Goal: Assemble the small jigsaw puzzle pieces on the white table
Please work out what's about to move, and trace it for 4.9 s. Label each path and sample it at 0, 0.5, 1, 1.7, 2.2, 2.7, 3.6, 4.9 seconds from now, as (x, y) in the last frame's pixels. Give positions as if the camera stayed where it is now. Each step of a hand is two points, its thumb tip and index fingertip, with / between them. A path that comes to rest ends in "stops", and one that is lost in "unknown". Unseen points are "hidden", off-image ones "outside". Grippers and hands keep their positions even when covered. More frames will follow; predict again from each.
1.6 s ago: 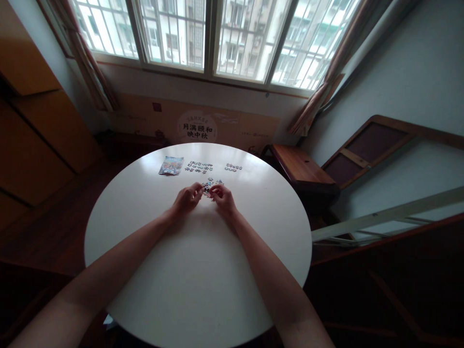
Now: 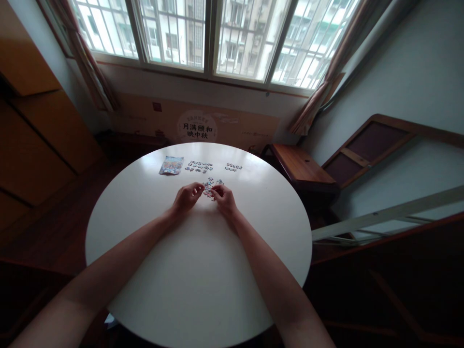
small jigsaw puzzle piece: (211, 189) (211, 189) (211, 189) (237, 188) (237, 184) (238, 174) stops
right hand: (210, 190)/(211, 191) (210, 191)/(211, 191) (211, 190)/(212, 190) (238, 189)/(238, 191) (234, 189)/(235, 187) (230, 180)/(237, 174) (230, 176)/(239, 171) (241, 178)/(233, 181)

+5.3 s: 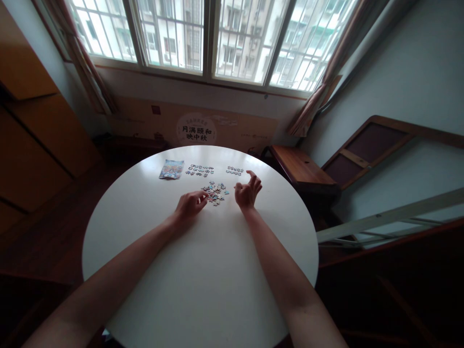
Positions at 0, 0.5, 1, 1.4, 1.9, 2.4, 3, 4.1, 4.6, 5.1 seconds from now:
small jigsaw puzzle piece: hidden hidden hidden hidden hidden (221, 185) (223, 186) (213, 189) (216, 192) (214, 194)
left hand: (207, 198)/(209, 198) (200, 194)/(204, 189) (197, 196)/(203, 192) (197, 193)/(201, 191) (201, 192)/(200, 196) (196, 192)/(196, 206) (205, 194)/(203, 200) (209, 200)/(210, 196) stops
right hand: (241, 184)/(237, 186) (218, 193)/(216, 183) (217, 194)/(214, 190) (218, 193)/(215, 189) (219, 193)/(216, 192) (221, 190)/(219, 187) (226, 188)/(223, 187) (215, 189)/(213, 189) (218, 193)/(214, 192) (214, 196)/(213, 195)

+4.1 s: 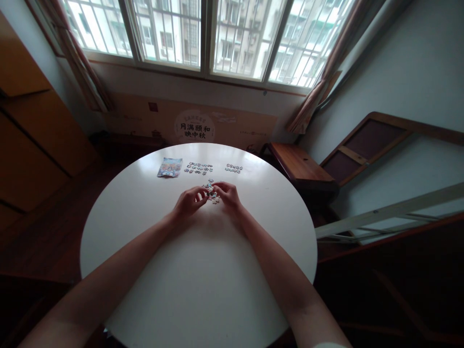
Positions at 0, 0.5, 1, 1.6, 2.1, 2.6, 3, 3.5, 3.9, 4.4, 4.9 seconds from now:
right hand: (213, 187)/(211, 186) (217, 191)/(213, 190) (212, 194)/(211, 193) (213, 193)/(212, 193) (213, 192)/(212, 193) (213, 193)/(213, 193) (213, 192)/(213, 193) (213, 192)/(213, 193) (213, 194)/(212, 193) stops

